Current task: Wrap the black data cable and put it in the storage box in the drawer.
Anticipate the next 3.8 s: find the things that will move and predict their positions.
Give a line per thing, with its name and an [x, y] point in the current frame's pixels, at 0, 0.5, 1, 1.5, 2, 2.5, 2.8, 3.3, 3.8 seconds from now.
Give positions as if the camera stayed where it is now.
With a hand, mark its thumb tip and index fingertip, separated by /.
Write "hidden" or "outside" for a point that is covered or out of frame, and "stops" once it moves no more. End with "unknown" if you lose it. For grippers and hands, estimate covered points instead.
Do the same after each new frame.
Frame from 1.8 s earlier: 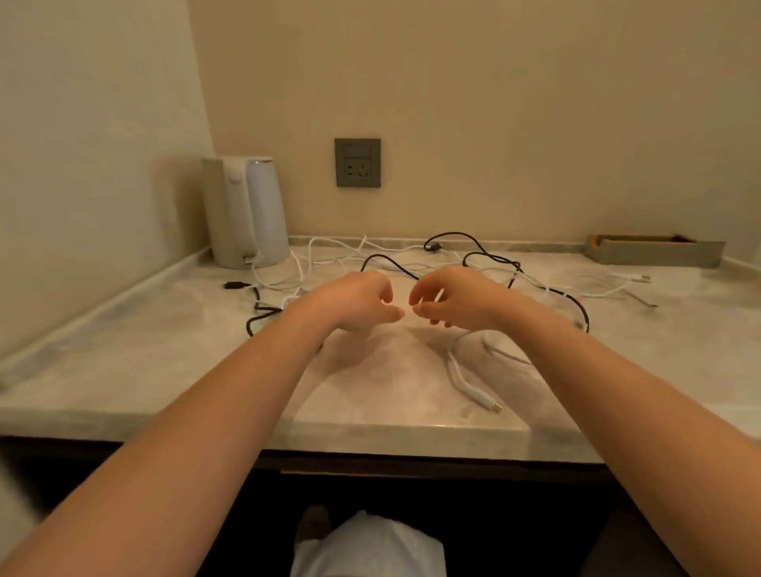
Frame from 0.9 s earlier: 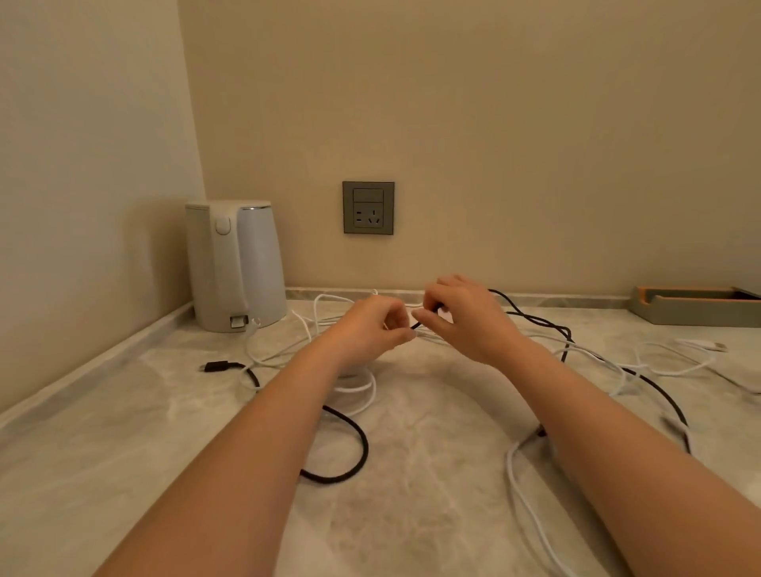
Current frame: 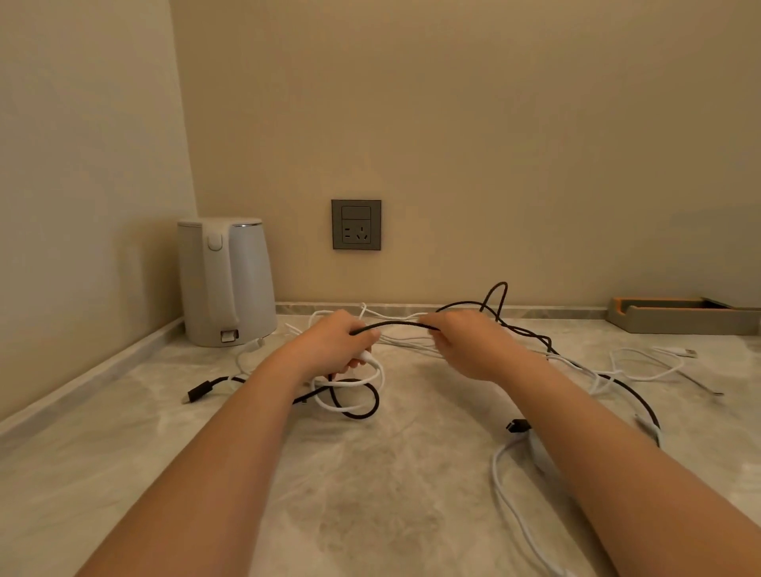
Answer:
black data cable: [404, 322] [437, 260] [448, 266] [450, 235] [528, 260] [527, 273] [506, 279] [413, 266] [399, 309]
white data cable: [353, 381] [352, 399] stops
left hand: [380, 328]/[367, 354] [369, 362]/[369, 378] [376, 334]/[378, 361] [396, 328]/[387, 359] [387, 323]/[373, 341] [391, 314]/[366, 349] [374, 279]/[368, 301] [318, 264]/[347, 267] [389, 291]/[401, 325]
right hand: [438, 328]/[418, 326] [474, 269]/[465, 285] [503, 296]/[492, 298] [422, 332]/[382, 277] [457, 288]/[456, 294] [464, 286]/[473, 299] [433, 305]/[442, 314] [359, 375]/[362, 365] [375, 312]/[377, 321]

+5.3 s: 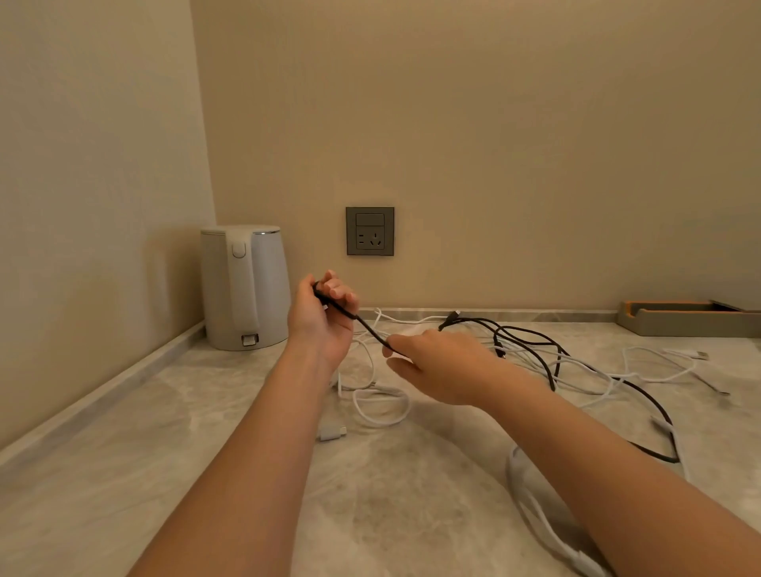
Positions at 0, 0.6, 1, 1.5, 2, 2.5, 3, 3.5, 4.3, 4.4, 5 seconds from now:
black data cable: [351, 315] [378, 332] [417, 333] [429, 322] [414, 289] [354, 307] [354, 321] [397, 346] [425, 325] [424, 312] [350, 315]
left hand: [318, 275]/[328, 272] [362, 271]/[388, 299] [421, 282]/[440, 330] [443, 290]/[446, 326] [385, 269]/[400, 292] [324, 268]/[349, 271] [317, 273]/[350, 280] [406, 288]/[429, 333] [437, 282]/[450, 325] [431, 279]/[443, 318] [315, 268]/[350, 278]
right hand: [385, 350]/[390, 352] [386, 318]/[391, 331] [424, 291]/[432, 304] [434, 284]/[430, 325] [437, 302]/[455, 346] [393, 336]/[403, 349] [392, 374]/[394, 388] [405, 310]/[407, 316] [430, 291]/[436, 323] [428, 292]/[421, 327] [377, 371]/[393, 382]

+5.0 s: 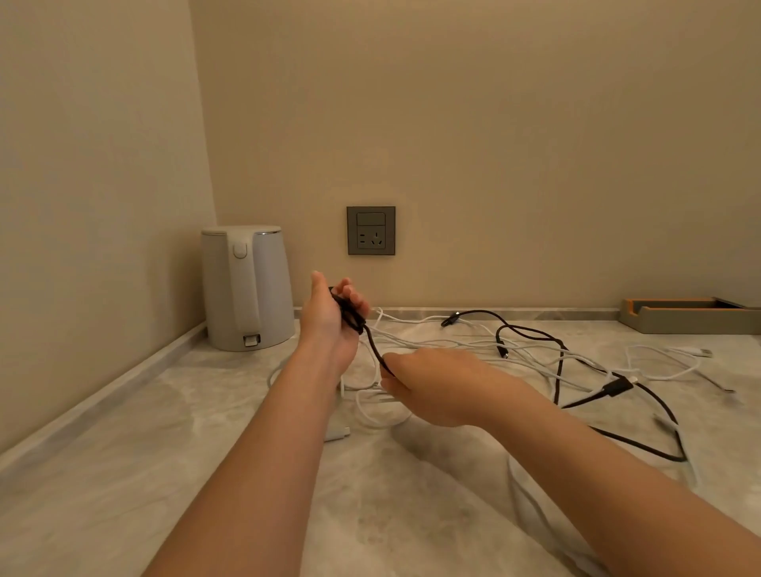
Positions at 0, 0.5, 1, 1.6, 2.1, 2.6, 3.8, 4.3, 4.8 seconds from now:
black data cable: [352, 315] [385, 334] [411, 352] [409, 338] [362, 302] [392, 315] [419, 317] [410, 303] [376, 291]
left hand: [316, 269]/[351, 278] [371, 277]/[401, 310] [403, 279]/[455, 347] [428, 308]/[419, 346] [367, 279]/[369, 313] [401, 295]/[393, 326] [398, 265]/[416, 309] [378, 265]/[396, 308] [353, 270]/[364, 292]
right hand: [380, 372]/[396, 382] [392, 317]/[399, 331] [413, 325]/[447, 325] [424, 305]/[446, 340] [454, 301]/[450, 320] [415, 302]/[405, 280] [424, 286]/[426, 315] [435, 273]/[429, 313] [395, 317]/[403, 351]

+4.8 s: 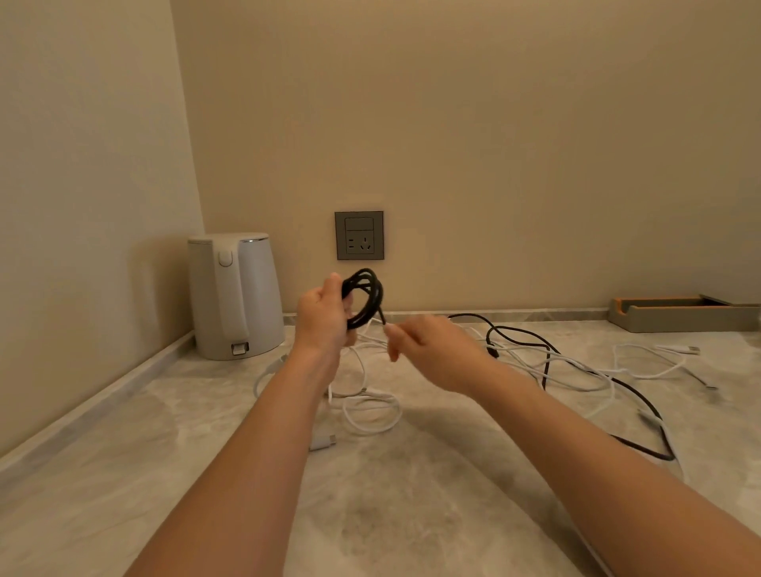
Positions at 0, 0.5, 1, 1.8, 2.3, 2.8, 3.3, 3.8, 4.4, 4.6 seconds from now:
black data cable: [363, 297] [365, 324] [421, 337] [367, 325] [415, 351] [406, 325] [400, 302] [407, 315] [406, 313] [398, 312]
left hand: [339, 277]/[350, 298] [347, 287]/[344, 329] [416, 299]/[410, 335] [336, 292]/[341, 331] [410, 314]/[396, 348] [409, 314]/[409, 341] [375, 276]/[400, 315] [402, 299]/[408, 341] [385, 287]/[421, 311] [382, 304]/[405, 325]
right hand: [382, 323]/[391, 357] [359, 337]/[381, 340] [413, 282]/[418, 322] [362, 333]/[375, 337] [401, 320]/[412, 334] [412, 280]/[404, 313] [379, 300]/[382, 299] [390, 298]/[404, 301] [390, 294]/[413, 303] [392, 298]/[413, 300]

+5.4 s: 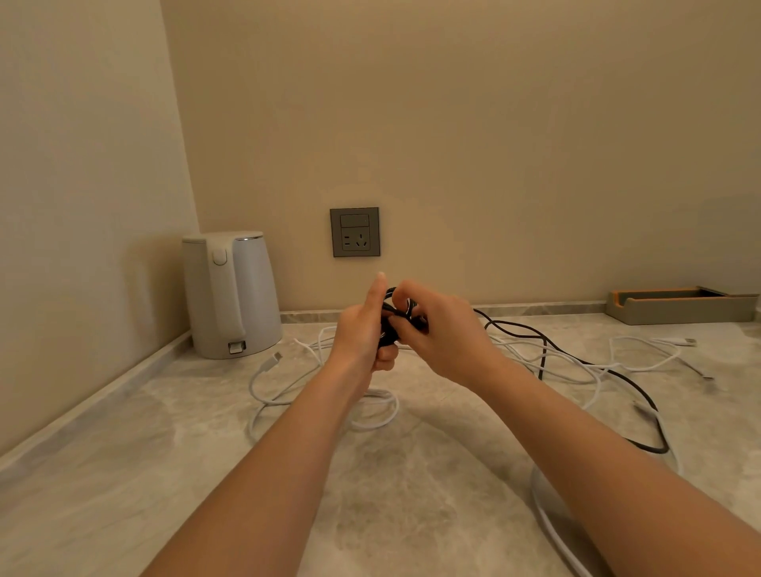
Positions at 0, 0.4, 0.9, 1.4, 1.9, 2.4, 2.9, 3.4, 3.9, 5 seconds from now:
black data cable: [396, 320] [384, 311] [388, 315] [402, 316] [391, 312] [377, 305] [392, 315] [400, 329] [393, 337] [389, 308]
left hand: [384, 280]/[401, 317] [381, 293]/[393, 317] [387, 292]/[397, 320] [384, 280]/[407, 320] [395, 277]/[399, 314] [379, 290]/[397, 310] [391, 306]/[401, 319] [373, 286]/[407, 324] [368, 300]/[402, 335] [361, 291]/[394, 305]
right hand: [390, 314]/[400, 313] [396, 298]/[392, 302] [397, 299]/[383, 304] [408, 294]/[412, 304] [400, 287]/[395, 296] [414, 286]/[400, 290] [410, 292]/[404, 299] [403, 307]/[405, 317] [388, 327]/[401, 340] [393, 292]/[403, 276]

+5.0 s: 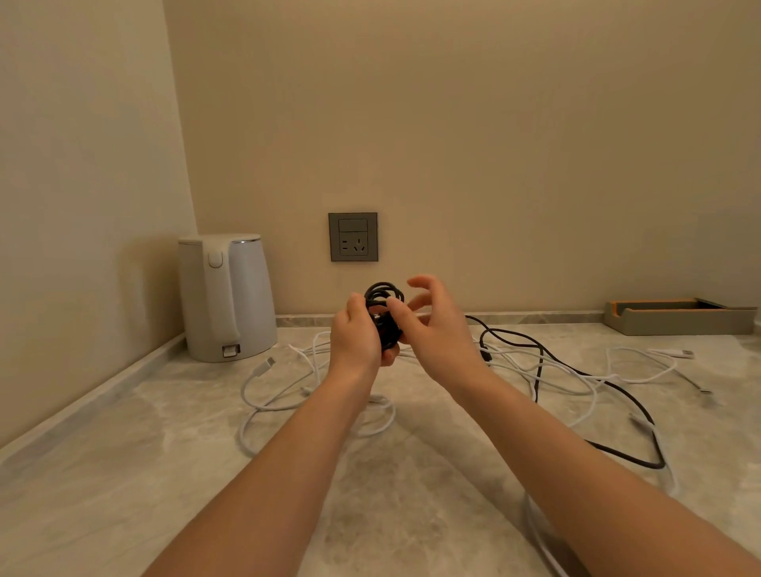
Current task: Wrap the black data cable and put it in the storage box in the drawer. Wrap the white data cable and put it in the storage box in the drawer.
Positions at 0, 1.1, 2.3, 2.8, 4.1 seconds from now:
black data cable: [384, 314] hidden outside outside hidden
left hand: [356, 296]/[389, 311] [581, 407]/[569, 412] outside outside outside
right hand: [388, 298]/[399, 282] [596, 407]/[564, 368] outside outside outside

